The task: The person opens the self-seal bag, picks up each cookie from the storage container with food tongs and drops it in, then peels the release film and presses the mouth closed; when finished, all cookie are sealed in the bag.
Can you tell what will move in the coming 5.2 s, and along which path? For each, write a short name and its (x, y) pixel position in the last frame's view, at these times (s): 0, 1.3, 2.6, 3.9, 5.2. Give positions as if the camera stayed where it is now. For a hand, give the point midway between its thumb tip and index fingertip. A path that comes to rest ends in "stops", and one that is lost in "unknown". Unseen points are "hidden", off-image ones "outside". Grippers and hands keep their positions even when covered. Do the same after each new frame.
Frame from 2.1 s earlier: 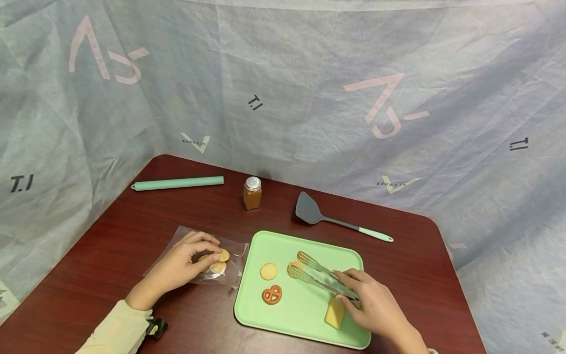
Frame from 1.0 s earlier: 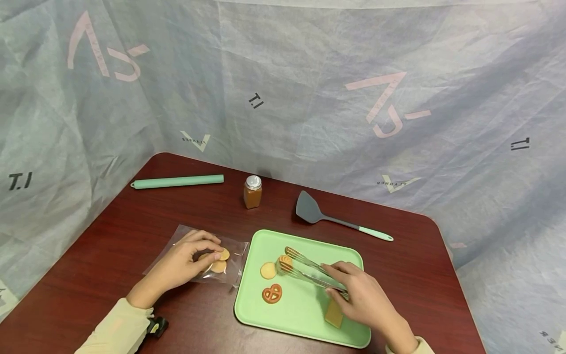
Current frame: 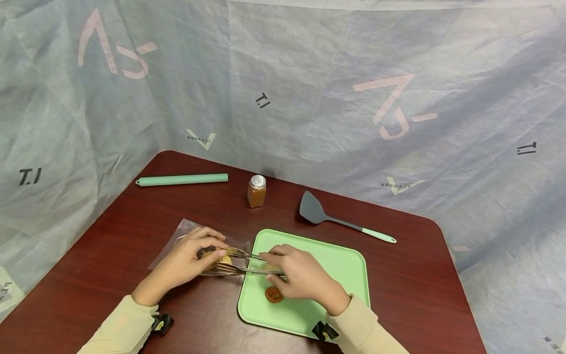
metal food tongs: (249, 265) (246, 262) (381, 312) (371, 294) (364, 288)
rectangular yellow biscuit: (339, 314) (339, 314) (339, 314) (335, 283) (327, 276)
right hand: (266, 266) (262, 263) (391, 313) (383, 298) (377, 293)

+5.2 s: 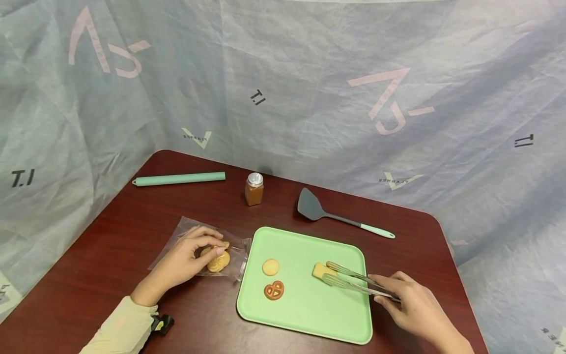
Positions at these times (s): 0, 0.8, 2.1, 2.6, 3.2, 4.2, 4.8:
metal food tongs: (363, 284) (316, 268) (251, 259) (244, 255) (267, 259) (321, 262) (312, 267)
rectangular yellow biscuit: (325, 272) (278, 264) (220, 252) (206, 252) hidden hidden hidden
right hand: (376, 289) (328, 272) (264, 259) (255, 256) (280, 261) (328, 266) (322, 269)

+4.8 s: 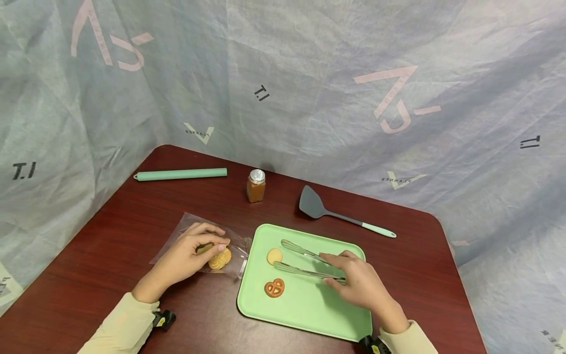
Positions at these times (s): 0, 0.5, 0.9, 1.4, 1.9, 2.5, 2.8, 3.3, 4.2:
metal food tongs: (313, 265) (307, 263) (308, 264) (299, 264) (277, 264) (266, 257) (267, 256) (263, 256) (310, 286)
round pale yellow cookie: (274, 257) (275, 256) (277, 257) (266, 258) (242, 261) (233, 255) stops
right hand: (323, 268) (318, 266) (319, 267) (311, 267) (288, 267) (278, 260) (278, 259) (274, 259) (320, 287)

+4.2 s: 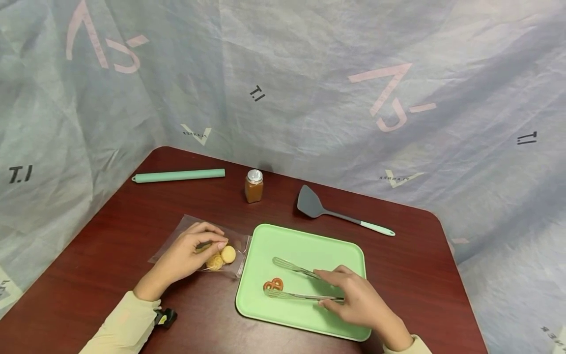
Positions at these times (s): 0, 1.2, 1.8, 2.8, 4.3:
metal food tongs: (308, 285) (320, 272) (315, 269) (306, 264) (260, 258)
brown pretzel-shaped cookie: (273, 286) (273, 286) (283, 260) (271, 257) (230, 260)
right hand: (319, 287) (329, 275) (327, 272) (317, 268) (272, 260)

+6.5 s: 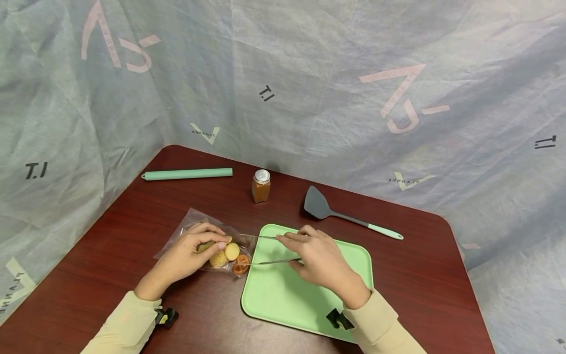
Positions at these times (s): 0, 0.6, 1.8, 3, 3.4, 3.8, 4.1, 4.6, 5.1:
metal food tongs: (275, 250) (271, 249) (267, 246) (404, 284) (408, 297) (404, 308) stops
right hand: (285, 251) (283, 250) (281, 248) (407, 280) (412, 294) (407, 300) (403, 294) (298, 264) (236, 270)

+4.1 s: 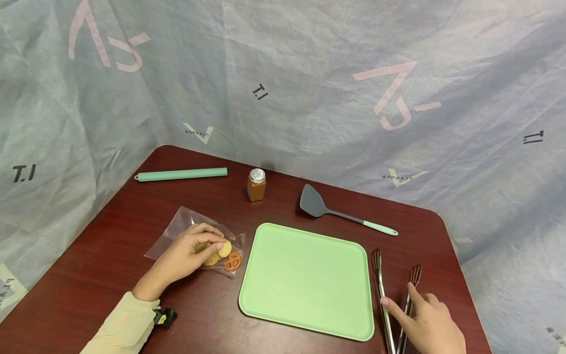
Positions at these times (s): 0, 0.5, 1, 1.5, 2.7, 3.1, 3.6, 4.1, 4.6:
clear self-seal plastic bag: (196, 242) (195, 243) (196, 243) (196, 243) (198, 244) (198, 245) (197, 245) (204, 248) (202, 254)
round pale yellow cookie: (225, 249) (225, 249) (225, 249) (225, 249) (225, 249) (225, 249) (225, 249) (224, 237) (223, 247)
right hand: (399, 290) (294, 263) (233, 269) (229, 267) (225, 269) (221, 272) (222, 272) (224, 264) (227, 269)

